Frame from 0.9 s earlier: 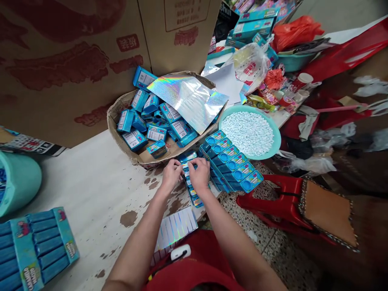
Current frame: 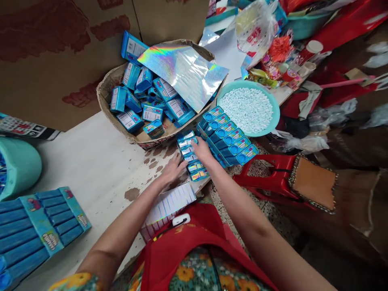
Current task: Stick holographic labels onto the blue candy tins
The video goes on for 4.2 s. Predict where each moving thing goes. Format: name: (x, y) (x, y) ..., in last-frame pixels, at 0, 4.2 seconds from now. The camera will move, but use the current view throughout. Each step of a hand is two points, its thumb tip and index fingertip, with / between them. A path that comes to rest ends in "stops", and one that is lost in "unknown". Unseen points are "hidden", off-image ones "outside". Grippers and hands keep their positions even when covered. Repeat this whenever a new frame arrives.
holographic label sheet: (185, 73) outside
left hand: (188, 164)/(187, 161) (256, 201)/(220, 165)
right hand: (193, 144)/(192, 138) (319, 187)/(293, 190)

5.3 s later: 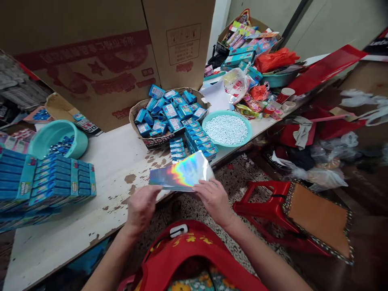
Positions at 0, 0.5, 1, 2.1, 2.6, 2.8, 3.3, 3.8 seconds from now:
holographic label sheet: (182, 174) (154, 197) (150, 203) (138, 186) (144, 180) stops
left hand: (160, 193)/(164, 190) (125, 199)/(128, 197) (128, 197)/(130, 199) (157, 173)/(158, 178) (160, 160)/(162, 156) (167, 148)/(168, 142) (161, 149)/(164, 145) (163, 146)/(165, 149)
right hand: (196, 191)/(191, 190) (180, 190)/(178, 189) (167, 185)/(170, 190) (161, 184)/(161, 177) (165, 172)/(167, 173) (172, 164)/(173, 165) (177, 153)/(178, 155) (172, 143)/(173, 144)

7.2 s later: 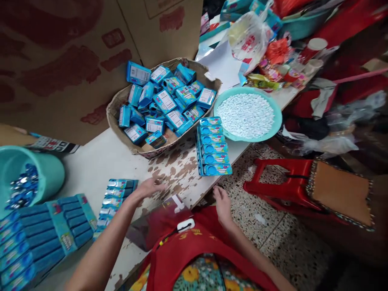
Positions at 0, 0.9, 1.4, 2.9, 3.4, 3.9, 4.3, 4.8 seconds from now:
holographic label sheet: (161, 222) (166, 205) (167, 203) (161, 203) (163, 202) (161, 208) (155, 207) (168, 205)
left hand: (171, 181)/(169, 177) (184, 184)/(184, 188) (180, 182)/(180, 185) (201, 171)/(201, 165) (172, 183)/(168, 178) (169, 186)/(172, 186) (174, 187)/(176, 176) (202, 156)/(203, 153)

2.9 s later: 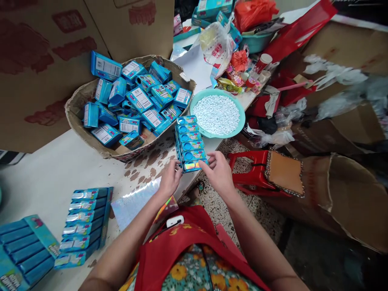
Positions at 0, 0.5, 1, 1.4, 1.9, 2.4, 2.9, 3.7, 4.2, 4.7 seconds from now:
holographic label sheet: (141, 206) (144, 205) (142, 211) (135, 211) (148, 206) (147, 206) (137, 219) (146, 210) (146, 210) (142, 209)
left hand: (181, 167)/(180, 161) (153, 184)/(148, 179) (150, 187)/(153, 187) (154, 187)/(156, 176) (180, 152)/(181, 149) (157, 174)/(152, 171) (143, 188)/(145, 190) (166, 173)/(170, 176) (178, 148)/(178, 143) (144, 184)/(140, 183)
right hand: (198, 161)/(206, 155) (193, 181)/(197, 175) (158, 203)/(154, 190) (163, 192)/(164, 193) (195, 151)/(198, 151) (194, 170)/(199, 162) (151, 200)/(144, 186) (180, 171)/(180, 173) (195, 140)/(201, 136) (188, 163)/(189, 157)

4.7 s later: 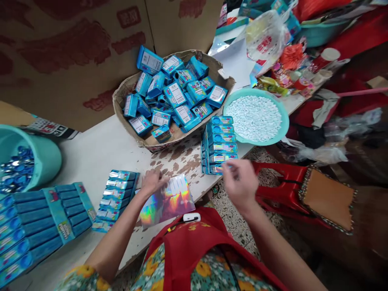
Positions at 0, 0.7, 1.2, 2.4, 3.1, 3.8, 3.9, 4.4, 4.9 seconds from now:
holographic label sheet: (166, 200) (165, 197) (169, 200) (168, 199) (170, 202) (174, 195) (174, 195) (174, 195) (173, 192)
left hand: (168, 177)/(165, 175) (166, 179)/(167, 178) (194, 175)/(193, 180) (163, 182)/(159, 180) (163, 182)/(164, 184) (191, 168)/(189, 175) (199, 151)/(199, 154) (209, 133)/(208, 125) (155, 186)/(149, 183)
right hand: (224, 167)/(225, 162) (175, 193)/(174, 188) (207, 172)/(208, 176) (186, 186)/(183, 183) (174, 195)/(168, 182) (202, 168)/(203, 171) (215, 150)/(216, 153) (230, 126)/(234, 123) (196, 174)/(193, 172)

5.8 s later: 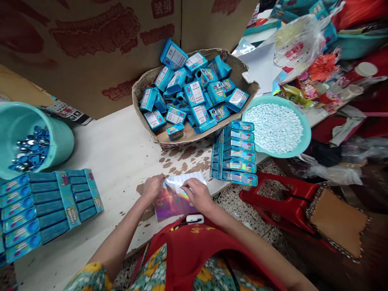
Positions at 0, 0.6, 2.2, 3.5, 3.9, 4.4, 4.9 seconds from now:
holographic label sheet: (179, 196) (179, 195) (179, 195) (181, 191) (187, 185) (187, 185) (187, 191)
tray of blue candy tins: (238, 153) (238, 153) (122, 220) (122, 211) stops
left hand: (165, 179)/(166, 179) (227, 146)/(227, 147) unknown
right hand: (183, 187)/(183, 189) (245, 145)/(243, 146) (122, 222)/(135, 194) (186, 187)/(187, 189) (224, 178)/(224, 180) (232, 176)/(236, 175) (191, 185)/(192, 175)

